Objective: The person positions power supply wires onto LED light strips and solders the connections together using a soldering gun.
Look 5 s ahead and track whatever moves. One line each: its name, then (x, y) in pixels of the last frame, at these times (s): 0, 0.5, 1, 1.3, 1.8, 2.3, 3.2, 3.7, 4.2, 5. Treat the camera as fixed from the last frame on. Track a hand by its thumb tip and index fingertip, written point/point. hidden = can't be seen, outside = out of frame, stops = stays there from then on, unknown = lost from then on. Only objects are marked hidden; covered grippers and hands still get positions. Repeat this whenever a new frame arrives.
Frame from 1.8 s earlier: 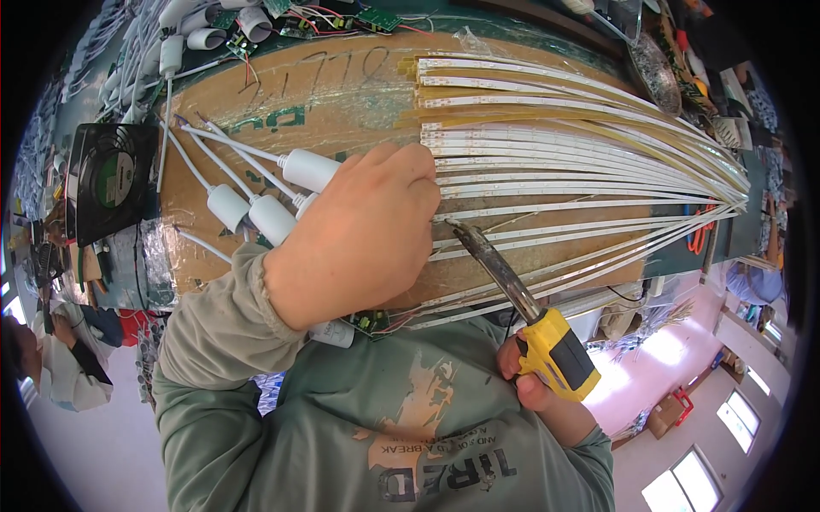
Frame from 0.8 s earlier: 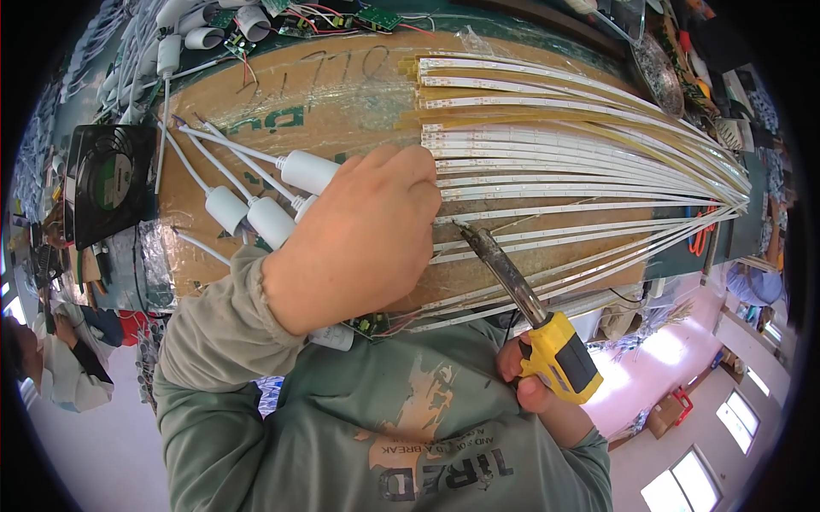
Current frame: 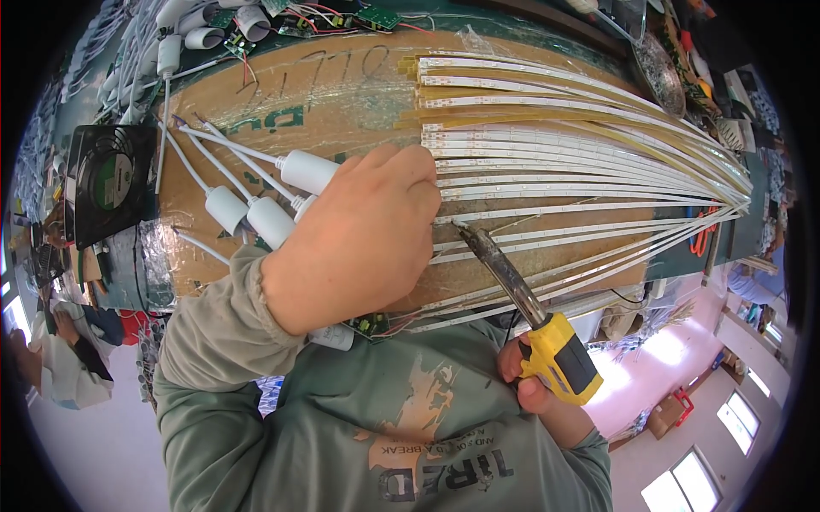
right hand: (518, 385)/(514, 365) (513, 382)/(513, 362) (513, 386)/(513, 363) (517, 384)/(514, 360) (516, 382)/(514, 363) (515, 377)/(513, 361) (506, 383)/(507, 369) (497, 376)/(502, 370) (508, 382)/(509, 368) (509, 379)/(510, 366)

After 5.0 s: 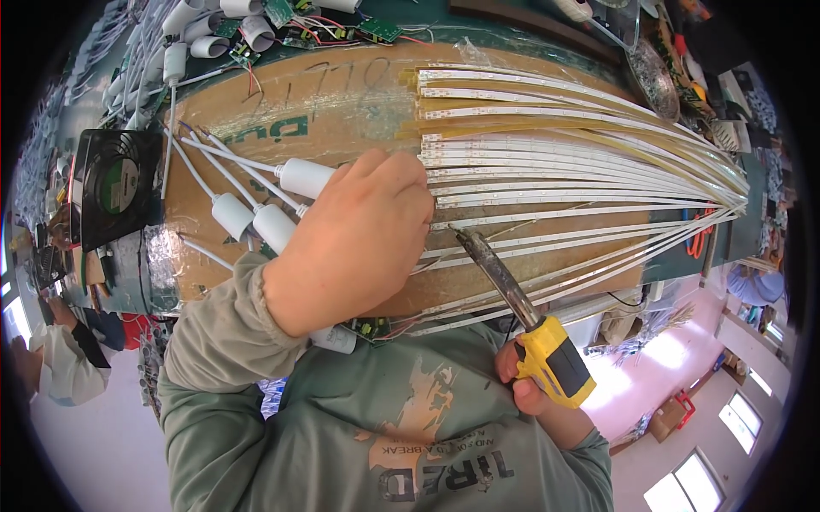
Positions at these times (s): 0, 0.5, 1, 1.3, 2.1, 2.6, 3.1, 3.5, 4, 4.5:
right hand: (508, 382)/(509, 370) (509, 381)/(509, 372) (504, 382)/(505, 372) (501, 380)/(503, 374) (505, 376)/(505, 369) (502, 374)/(502, 366) (500, 377)/(500, 371) (497, 380)/(498, 372) (492, 377)/(496, 374) (504, 384)/(504, 373)

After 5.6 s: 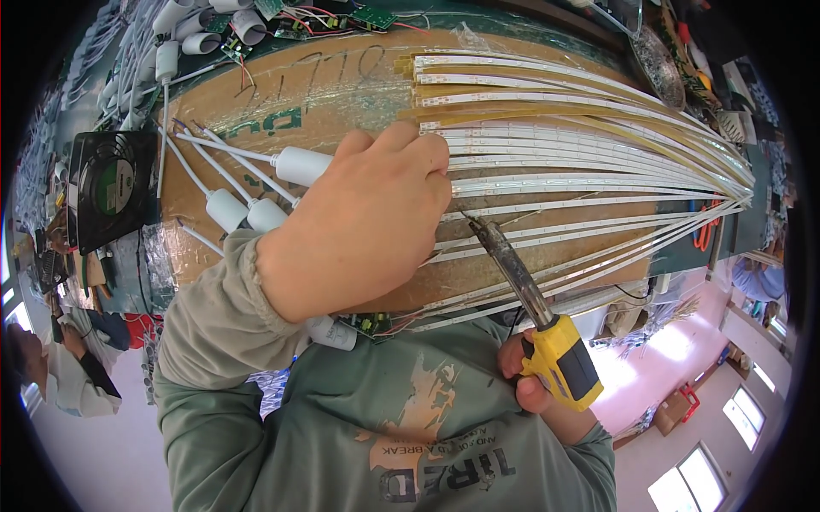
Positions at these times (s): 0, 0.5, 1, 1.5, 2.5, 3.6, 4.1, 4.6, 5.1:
yellow soldering gun: (553, 342) (568, 337) (570, 328) (572, 319) (565, 313) (536, 332) (534, 330) (536, 327) (546, 333)
white power supply with cable and circuit board: (302, 166) (307, 179) (312, 193) (317, 207) (317, 207) hidden hidden hidden hidden
white power supply with cable and circuit board: hidden hidden hidden (167, 9) (253, 116) (312, 151) stops
left hand: (420, 214)/(421, 205) (384, 222)/(386, 196) (363, 185)/(363, 157) (204, 26)/(208, 10) (347, 164)/(350, 143) (397, 224)/(427, 211) stops
right hand: (513, 381)/(514, 365) (528, 378)/(526, 362) (532, 375)/(534, 336) (536, 366)/(530, 345) (531, 361)/(526, 337) (501, 371)/(504, 360) (497, 369)/(501, 361) (500, 367)/(502, 360) (506, 373)/(509, 358)

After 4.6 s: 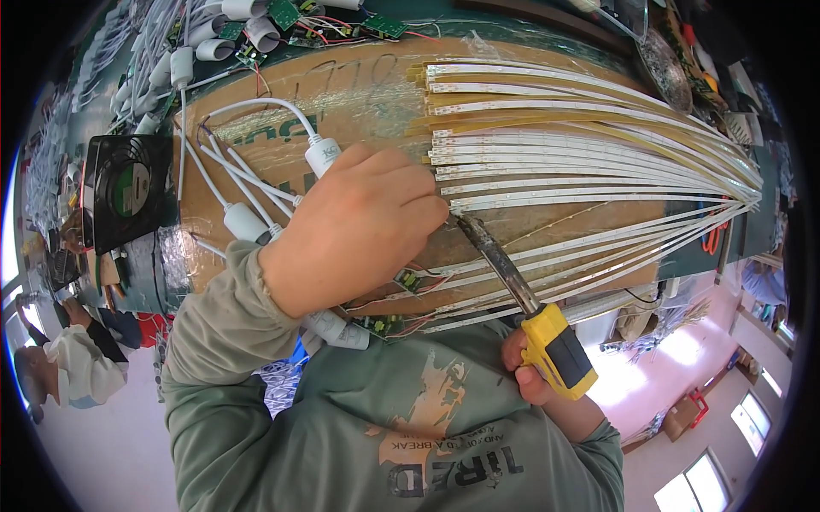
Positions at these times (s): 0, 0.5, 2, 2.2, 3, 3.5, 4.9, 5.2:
left hand: (411, 226)/(438, 214) (412, 226)/(439, 214) (419, 227)/(437, 214) stops

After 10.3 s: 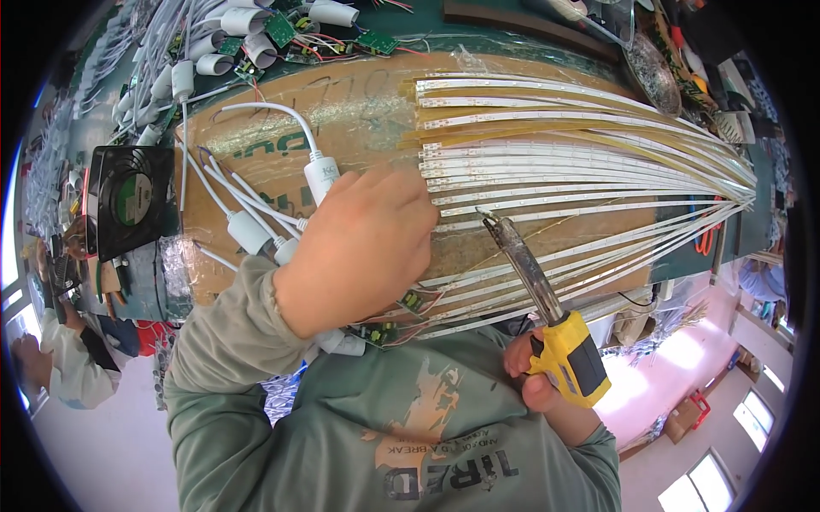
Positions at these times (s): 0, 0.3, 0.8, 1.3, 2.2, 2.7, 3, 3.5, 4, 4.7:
yellow soldering gun: (564, 339) (569, 336) (575, 326) (575, 328) (547, 336) (542, 342) (539, 341) (538, 341) (539, 340) (549, 344)
white power supply with cable and circuit board: (323, 179) (334, 211) (342, 210) (342, 210) hidden hidden hidden hidden hidden hidden
white power supply with cable and circuit board: (260, 50) (260, 50) (254, 42) (279, 100) (314, 163) (323, 165) stops
white LED strip: (584, 205) (591, 228) (579, 240) stops
left hand: (414, 239)/(418, 232) (418, 271)/(423, 262) (303, 64)/(318, 40) (350, 120)/(354, 86) (420, 226)/(425, 212) (428, 225)/(428, 213) stops
right hand: (525, 387)/(532, 342) (528, 380)/(531, 347) (537, 375)/(539, 327) (539, 372)/(540, 332) (511, 374)/(514, 357) (503, 380)/(508, 373) (500, 379)/(507, 372) (499, 380)/(506, 373) (501, 379)/(507, 374) (511, 381)/(514, 368)

